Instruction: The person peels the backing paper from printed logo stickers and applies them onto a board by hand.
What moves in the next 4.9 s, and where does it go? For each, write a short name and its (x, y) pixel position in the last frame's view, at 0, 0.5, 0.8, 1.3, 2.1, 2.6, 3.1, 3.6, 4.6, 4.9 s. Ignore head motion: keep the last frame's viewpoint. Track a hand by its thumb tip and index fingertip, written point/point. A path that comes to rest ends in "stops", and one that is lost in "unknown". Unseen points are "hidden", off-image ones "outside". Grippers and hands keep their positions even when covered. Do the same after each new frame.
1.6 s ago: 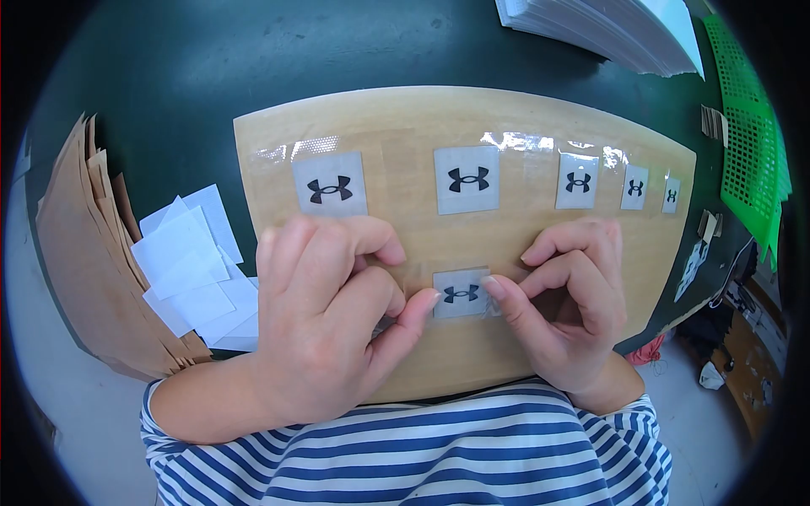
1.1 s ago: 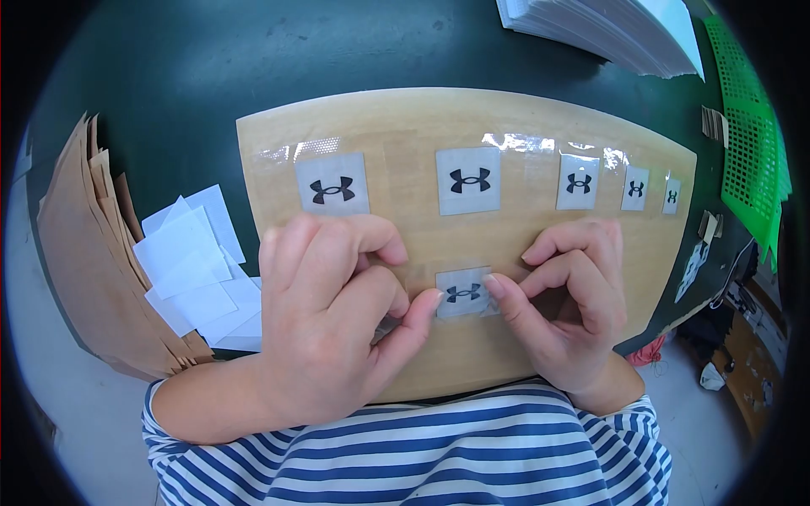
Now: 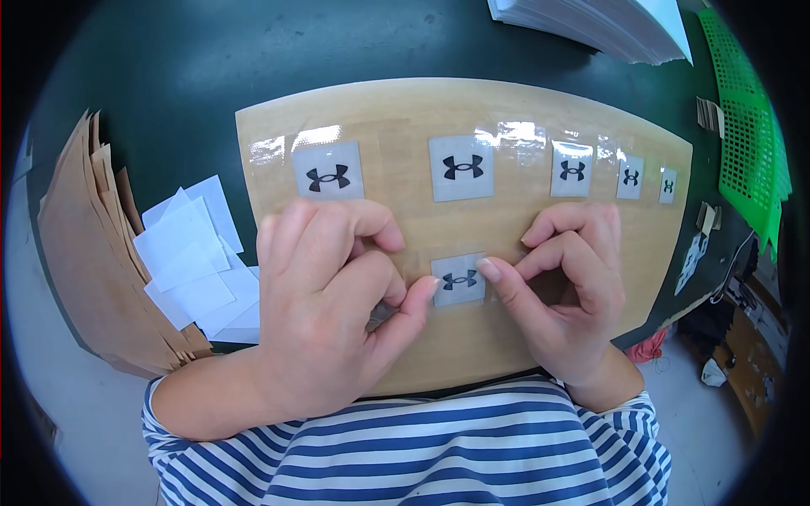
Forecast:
white backing paper: hidden hidden hidden hidden hidden outside (688, 9) (495, 468) (517, 444) (494, 451)
left hand: (413, 286)/(388, 307) (413, 284)/(386, 309) (412, 281)/(384, 311) (408, 276)/(389, 294) (491, 367)/(525, 270) (484, 372)/(521, 278) (524, 464)/(544, 423) (499, 434)/(494, 438) (506, 436)/(466, 451) (487, 442)/(448, 454)
right hand: (487, 267)/(518, 283) (490, 266)/(516, 278) (490, 266)/(518, 280) (508, 256)/(541, 273) (623, 274)/(635, 261) (637, 19)/outside unknown

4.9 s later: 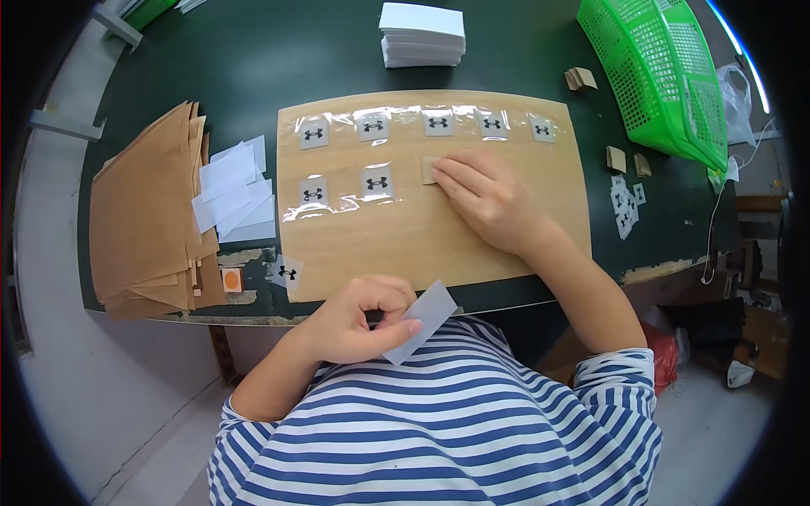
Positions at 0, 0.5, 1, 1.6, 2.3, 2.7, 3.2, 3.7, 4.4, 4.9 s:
white backing paper: (420, 323) (413, 302) (409, 292) (396, 287) (418, 305) (395, 273) (385, 295) (389, 295) (228, 187) (229, 186)
clear adhesive film: hidden hidden hidden hidden hidden hidden hidden hidden (428, 242) (417, 264)
left hand: (420, 332)/(379, 338) (409, 310)/(370, 321) (412, 295)/(388, 322) (400, 299)/(380, 325) (395, 299)/(383, 239) (392, 277)/(370, 212) (387, 283)/(368, 301) (385, 282)/(373, 299) (203, 197)/(191, 192) (348, 277)/(348, 258)
right hand: (450, 193)/(436, 176) (458, 211)/(436, 185) (413, 277)/(395, 244) (402, 285)/(383, 260) (393, 292)/(387, 269) (394, 283)/(395, 241) (403, 269)/(385, 230) (394, 277)/(370, 248) (462, 235)/(460, 246) (454, 251)/(456, 259)

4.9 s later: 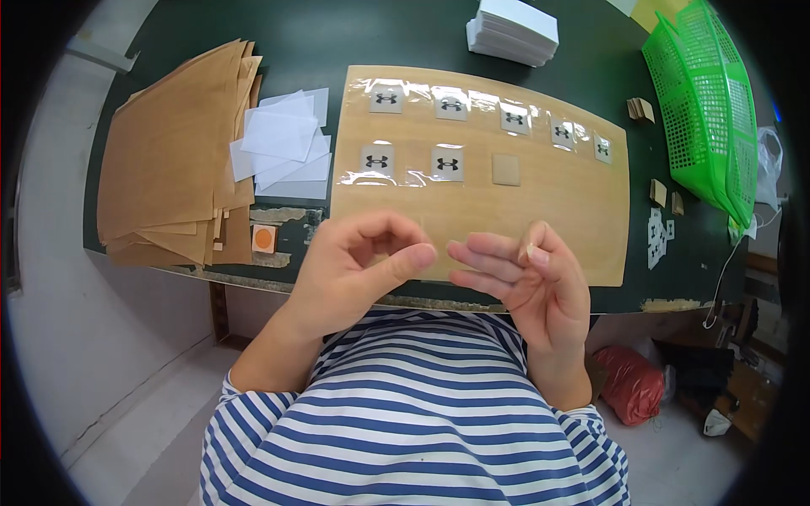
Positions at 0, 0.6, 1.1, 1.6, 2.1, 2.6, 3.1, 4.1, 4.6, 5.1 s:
clear adhesive film: (496, 257) (519, 258) (535, 275) (548, 265) (522, 276) (448, 255) (440, 244) (499, 212) (490, 203) (515, 194)
square sticker with black logo: (345, 242) (359, 245) (401, 243) (439, 243) (439, 243) (439, 243) (438, 242) (499, 213) (490, 201) (515, 193)
left hand: (424, 258)/(424, 237) (351, 246)/(352, 236) (492, 272)/(491, 274) (262, 192)/(265, 211) (415, 253)/(417, 230) (417, 253)/(403, 263) (412, 243)/(396, 254) (462, 203)/(443, 211) (465, 199)/(449, 196) (483, 185)/(468, 180)
right hand: (534, 251)/(537, 260) (565, 261)/(565, 268) (578, 272)/(576, 277) (588, 263)/(587, 270) (563, 271)/(560, 279) (481, 257)/(485, 255) (469, 246)/(475, 250) (524, 213)/(535, 218) (506, 214)/(514, 207) (527, 206)/(539, 195)

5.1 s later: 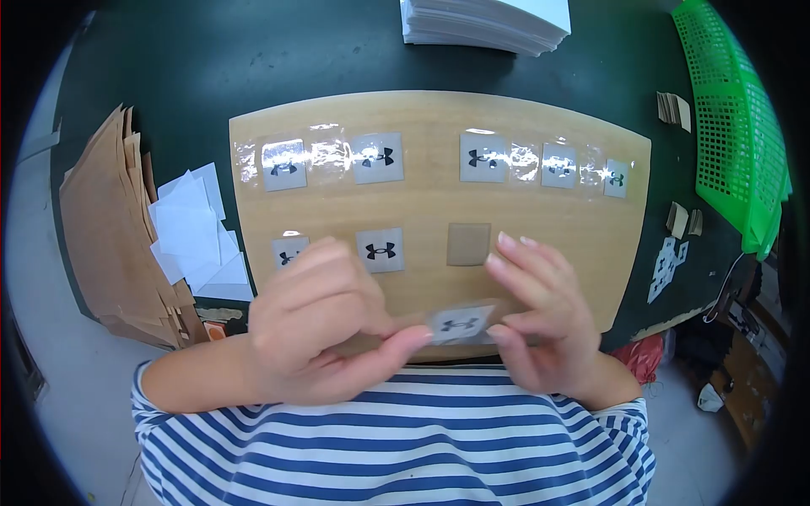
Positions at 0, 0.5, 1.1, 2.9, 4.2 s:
clear adhesive film: (461, 324) (477, 263) (479, 263) (479, 255) hidden
square sticker with black logo: (461, 324) (476, 251) (470, 246) (462, 236) hidden
left hand: (414, 318)/(388, 328) (435, 252)/(417, 260) (435, 245)/(416, 253) (433, 243)/(417, 244) unknown
right hand: (482, 321)/(500, 311) (497, 254)/(521, 261) (494, 251)/(516, 261) unknown

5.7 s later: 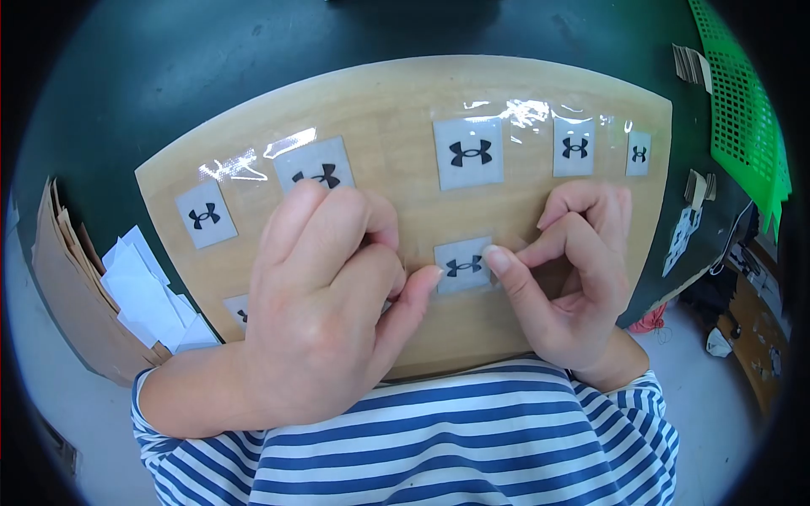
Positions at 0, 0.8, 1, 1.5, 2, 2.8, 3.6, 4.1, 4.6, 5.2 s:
clear adhesive film: (464, 267) (483, 282) stops
small brown cardboard square: hidden hidden hidden (711, 220) (706, 212) (705, 201) (551, 223) stops
bunch of logo stickers: (678, 240) (678, 240) (678, 240) (678, 240) (678, 240) (678, 240) (678, 240) (668, 253) (576, 359) (530, 346)
square sticker with black logo: hidden hidden hidden hidden hidden hidden hidden hidden (553, 369) (382, 393)
left hand: (421, 276)/(394, 298) (398, 288)/(393, 256) (512, 339)/(549, 284) (517, 340)/(552, 265) (508, 350)/(551, 304) (477, 341)/(513, 312) (523, 342)/(571, 268) (529, 339)/(574, 275) (539, 392)/(555, 352) (410, 381)/(410, 369)
right hand: (500, 254)/(529, 274) (562, 244)/(588, 286) (575, 289)/(585, 312) (692, 274)/(704, 266) (699, 228)/(718, 214) (717, 214)/(716, 205) (634, 298)/(657, 286) (662, 256)/(676, 242) (562, 363)/(576, 340) (533, 357)/(514, 348)

